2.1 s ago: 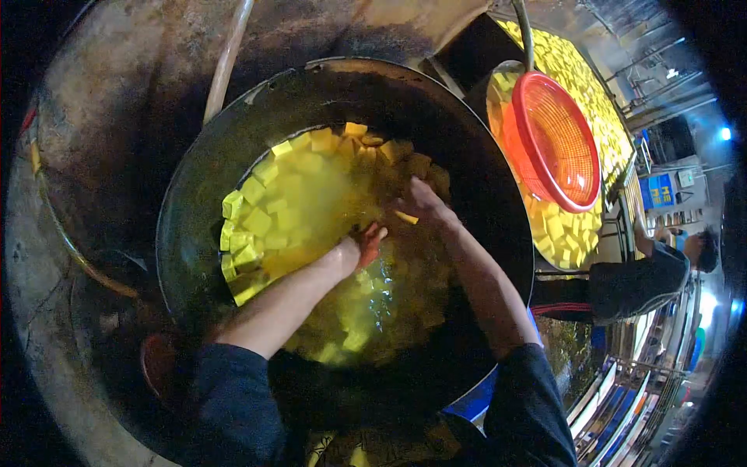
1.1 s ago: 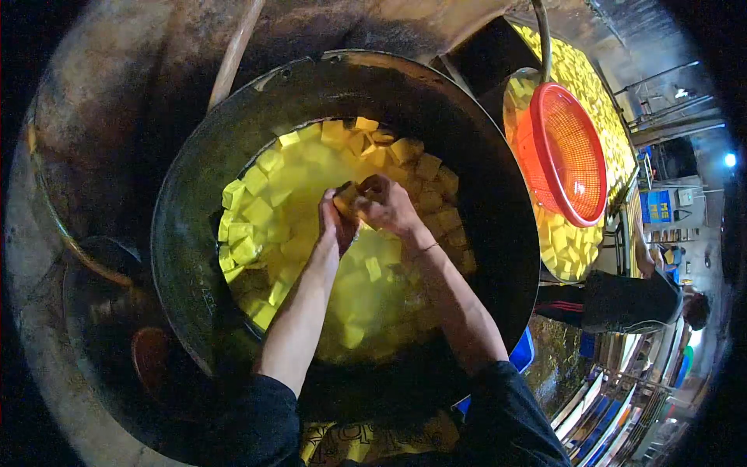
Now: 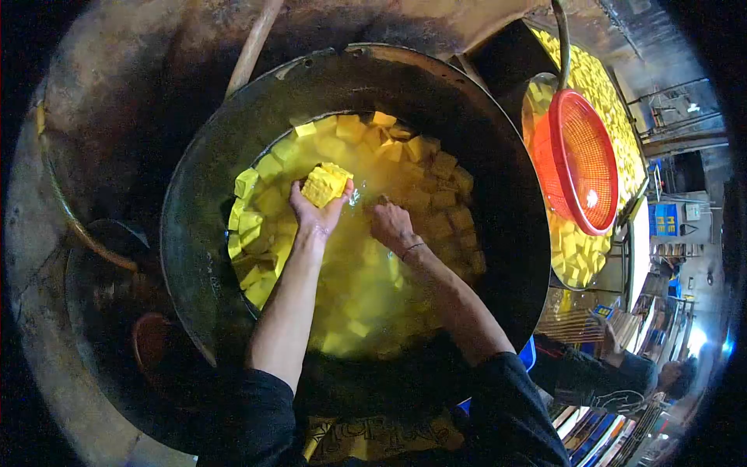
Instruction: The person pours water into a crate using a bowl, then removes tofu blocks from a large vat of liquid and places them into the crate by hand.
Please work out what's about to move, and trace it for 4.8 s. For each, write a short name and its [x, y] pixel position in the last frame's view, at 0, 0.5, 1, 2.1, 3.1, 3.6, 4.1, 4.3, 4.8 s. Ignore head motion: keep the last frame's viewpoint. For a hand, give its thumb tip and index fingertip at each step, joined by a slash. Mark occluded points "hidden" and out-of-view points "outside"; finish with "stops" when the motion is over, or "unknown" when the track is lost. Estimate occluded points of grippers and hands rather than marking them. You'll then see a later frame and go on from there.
stack of yellow tofu blocks: [326, 184] [357, 195] [426, 218] [435, 353] hidden hidden hidden hidden hidden
left hand: [301, 178]/[323, 164] [334, 180]/[358, 174] [405, 191]/[428, 187] [564, 354]/[581, 310] [357, 277]/[364, 268] [349, 262]/[362, 256] [346, 189]/[359, 185] [346, 186]/[361, 180] [329, 185]/[355, 177]
right hand: [373, 222]/[375, 213] [382, 213]/[380, 197] [428, 226]/[452, 194] [424, 343]/[436, 341] [382, 294]/[385, 283] [401, 219]/[403, 211] [404, 219]/[391, 199] [375, 208]/[379, 194] [384, 232]/[396, 212]

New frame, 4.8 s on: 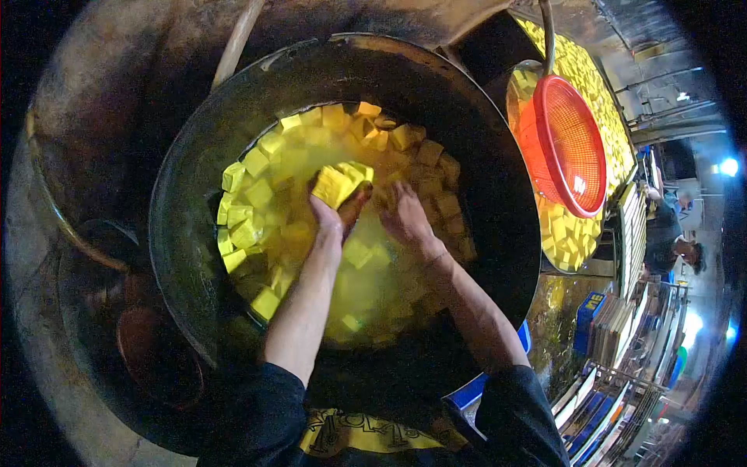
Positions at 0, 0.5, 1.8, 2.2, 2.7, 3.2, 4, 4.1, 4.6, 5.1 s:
stack of yellow tofu blocks: [341, 183] [282, 157] [467, 235] [533, 377] [449, 367] hidden hidden hidden hidden hidden
stack of yellow tofu blocks: hidden hidden hidden hidden hidden hidden hidden hidden [350, 229] [359, 200]
left hand: [316, 175]/[342, 165] [255, 155]/[278, 136] [469, 192]/[483, 199] [565, 354]/[574, 323] [531, 332]/[556, 307] [432, 302]/[440, 275] [329, 274]/[345, 263] [329, 272]/[344, 260] [351, 234]/[357, 218] [345, 179]/[361, 177]
right hand: [372, 220]/[384, 199] [343, 231]/[350, 222] [471, 255]/[487, 182] [537, 382]/[534, 359] [441, 356]/[454, 363] [491, 345]/[505, 340] [402, 295]/[398, 288] [406, 269]/[398, 257] [411, 192]/[404, 179] [361, 197]/[371, 175]

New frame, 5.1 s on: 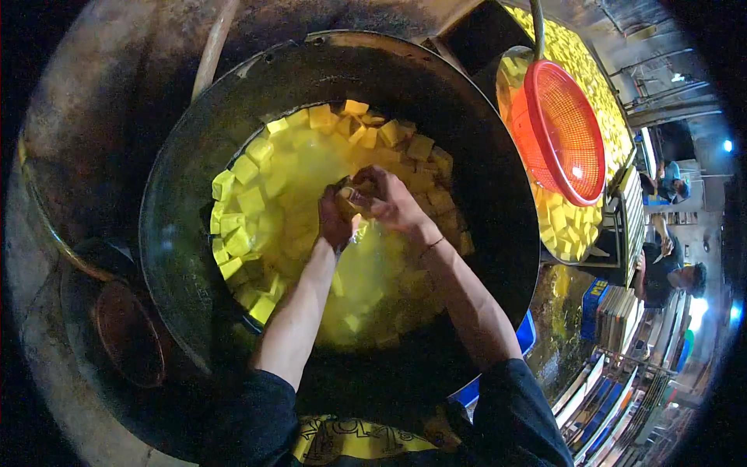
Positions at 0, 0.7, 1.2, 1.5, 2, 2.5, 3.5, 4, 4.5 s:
stack of yellow tofu blocks: [349, 201] [285, 168] [286, 179] [326, 189] [420, 208] [511, 351] hidden hidden hidden
left hand: [334, 181]/[351, 178] [259, 162]/[280, 144] [263, 171]/[282, 154] [306, 171]/[322, 159] [418, 173]/[437, 164] [553, 321]/[571, 284] [343, 279]/[350, 263] [344, 288]/[353, 269] [368, 246]/[364, 241]
right hand: [350, 199]/[359, 175] [341, 223]/[341, 216] [331, 233]/[336, 222] [349, 201]/[345, 190] [423, 236]/[446, 168] [517, 354]/[511, 341] [523, 323]/[532, 317] [375, 296]/[374, 290] [407, 205]/[391, 197]

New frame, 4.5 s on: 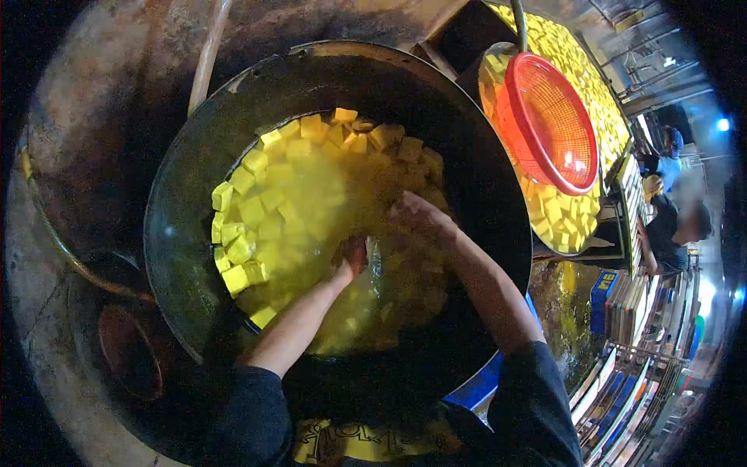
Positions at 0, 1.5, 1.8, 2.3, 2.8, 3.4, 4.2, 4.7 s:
stack of yellow tofu blocks: [368, 250] [308, 180] [265, 170] [265, 183] [315, 184] [561, 309] [469, 353] hidden
left hand: [365, 250]/[361, 245] [285, 171]/[299, 159] [243, 164]/[260, 149] [244, 178]/[255, 164] [296, 170]/[313, 159] [559, 238]/[552, 230] [541, 311]/[564, 280] [369, 311]/[374, 294]
right hand: [398, 206]/[382, 200] [374, 225]/[370, 212] [341, 220]/[345, 211] [313, 229]/[313, 219] [330, 188]/[332, 175] [559, 326]/[552, 271] [457, 347]/[469, 346] [520, 332]/[530, 318]

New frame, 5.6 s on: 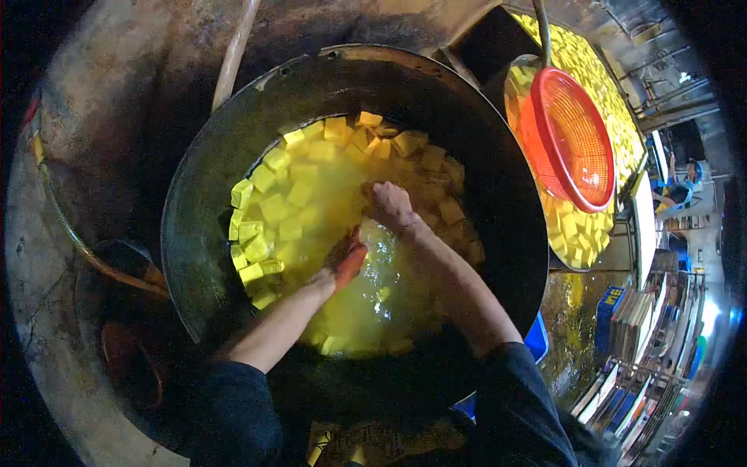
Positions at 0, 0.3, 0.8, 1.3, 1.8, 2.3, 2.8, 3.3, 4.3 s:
stack of yellow tofu blocks: hidden [349, 231] [349, 200] [336, 190] [290, 168] [283, 178] [319, 187] [400, 191] [465, 334]
left hand: [363, 243]/[360, 221] [350, 240]/[352, 222] [341, 184]/[354, 184] [322, 176]/[336, 174] [263, 167]/[283, 152] [255, 179]/[274, 160] [287, 175]/[308, 162] [375, 170]/[398, 164] [561, 319]/[580, 279]
right hand: [371, 206]/[379, 196] [402, 191]/[381, 186] [358, 211]/[362, 192] [340, 194]/[346, 179] [361, 216]/[357, 199] [318, 220]/[321, 212] [341, 202]/[342, 191] [396, 211]/[426, 140] [454, 322]/[463, 318]

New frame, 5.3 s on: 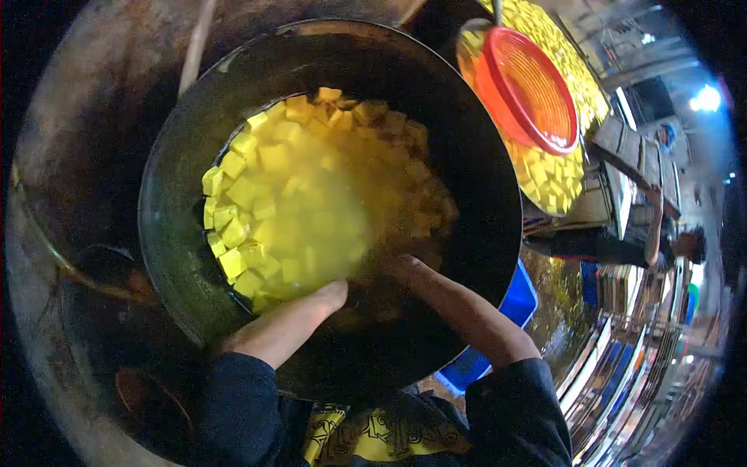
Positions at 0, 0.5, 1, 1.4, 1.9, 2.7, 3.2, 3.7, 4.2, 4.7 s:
stack of yellow tofu blocks: hidden [344, 256] [308, 182] [315, 169] [286, 149] [253, 160] [313, 156] [544, 223] [509, 320] [482, 308]
left hand: [357, 295]/[358, 284] [345, 242]/[349, 247] [299, 170]/[307, 163] [300, 158]/[310, 149] [261, 149]/[276, 130] [232, 158]/[242, 142] [291, 145]/[306, 136] [534, 161]/[541, 177] [546, 269]/[567, 237] [543, 265]/[566, 234]
right hand: [386, 276]/[381, 268] [333, 168]/[341, 158] [357, 161]/[349, 152] [325, 165]/[322, 147] [354, 237]/[347, 211] [308, 175]/[306, 176] [318, 165]/[317, 137] [553, 242]/[533, 186] [521, 320]/[510, 314] [478, 297]/[483, 294]

